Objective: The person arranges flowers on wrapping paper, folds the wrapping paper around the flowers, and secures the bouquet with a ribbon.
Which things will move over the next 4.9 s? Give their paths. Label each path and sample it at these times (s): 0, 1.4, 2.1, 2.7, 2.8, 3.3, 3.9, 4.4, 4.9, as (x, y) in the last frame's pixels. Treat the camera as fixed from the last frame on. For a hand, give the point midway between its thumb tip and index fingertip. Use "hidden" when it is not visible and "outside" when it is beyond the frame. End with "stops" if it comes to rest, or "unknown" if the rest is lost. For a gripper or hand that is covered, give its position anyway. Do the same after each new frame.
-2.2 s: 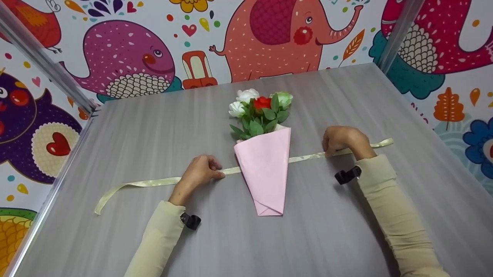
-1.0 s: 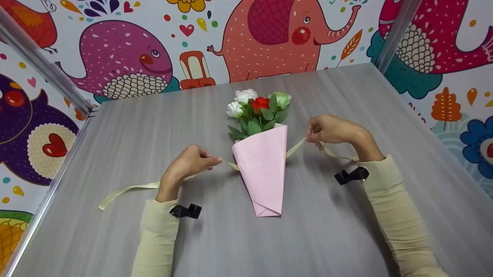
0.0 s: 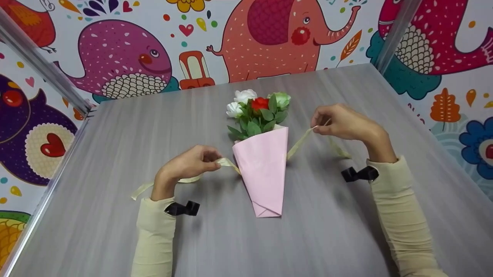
pale yellow satin ribbon: (237, 169) (246, 155) (251, 154) (250, 155) (250, 155) (251, 155) (257, 154) (256, 150) (260, 148)
left hand: (222, 168) (245, 154) (250, 155) (244, 160) (244, 161) (249, 161) (250, 157) (244, 160) (248, 157)
right hand: (313, 134) (257, 146) (251, 153) (255, 156) (255, 157) (257, 160) (255, 164) (264, 155) (267, 147)

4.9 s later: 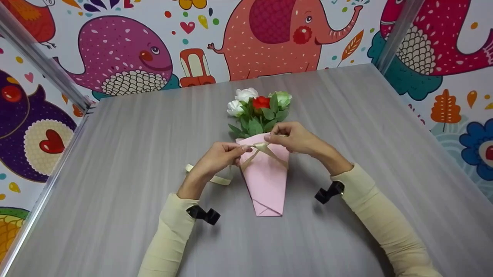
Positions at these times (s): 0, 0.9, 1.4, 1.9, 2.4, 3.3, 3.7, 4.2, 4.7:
pale yellow satin ribbon: (261, 147) (268, 144) (268, 155) stops
left hand: (249, 156) (234, 159) (195, 172) (185, 174) (186, 166) (234, 156) (238, 166) (243, 153) (250, 151)
right hand: (268, 145) (300, 135) (334, 152) (333, 151) (328, 141) (304, 149) (308, 159) (321, 162) (320, 158)

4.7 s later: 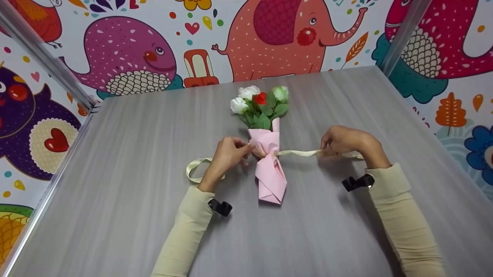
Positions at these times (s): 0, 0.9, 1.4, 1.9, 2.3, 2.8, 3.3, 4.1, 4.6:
pale yellow satin ribbon: (269, 155) (270, 155) (270, 154) (265, 154) (264, 154) (263, 152) (262, 153) (258, 152) (257, 149)
left hand: (253, 152) (252, 150) (253, 151) (257, 158) (264, 159) (258, 149) (256, 147) (243, 151) (239, 155)
right hand: (323, 161) (303, 132) (290, 120) (253, 125) (254, 138) (260, 147) (260, 152) (266, 154) (264, 149)

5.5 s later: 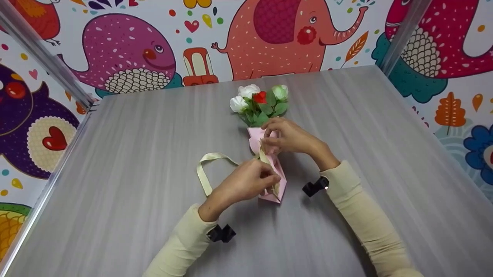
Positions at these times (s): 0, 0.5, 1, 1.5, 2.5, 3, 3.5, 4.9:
pale yellow satin ribbon: (263, 154) (262, 155) (261, 155) (260, 155) (264, 155) (265, 155) (272, 157) (269, 153)
left hand: (278, 186) (261, 161) (261, 152) (260, 153) (255, 152) (253, 153) (271, 156) (262, 155)
right hand: (264, 146) (264, 147) (259, 147) (269, 156) (286, 172) (291, 169) (290, 165) (288, 163)

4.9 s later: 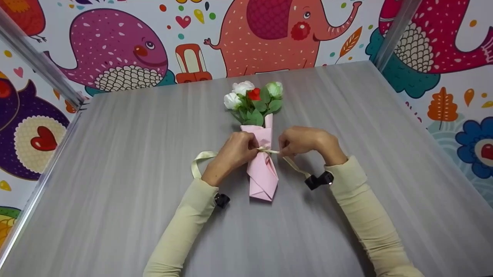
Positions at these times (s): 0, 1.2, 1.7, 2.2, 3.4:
pale yellow satin ribbon: (264, 150) (257, 148) stops
left hand: (257, 153) (250, 147) (251, 147) (251, 147) (237, 157)
right hand: (283, 160) (257, 151) (259, 151) (255, 150) (280, 145)

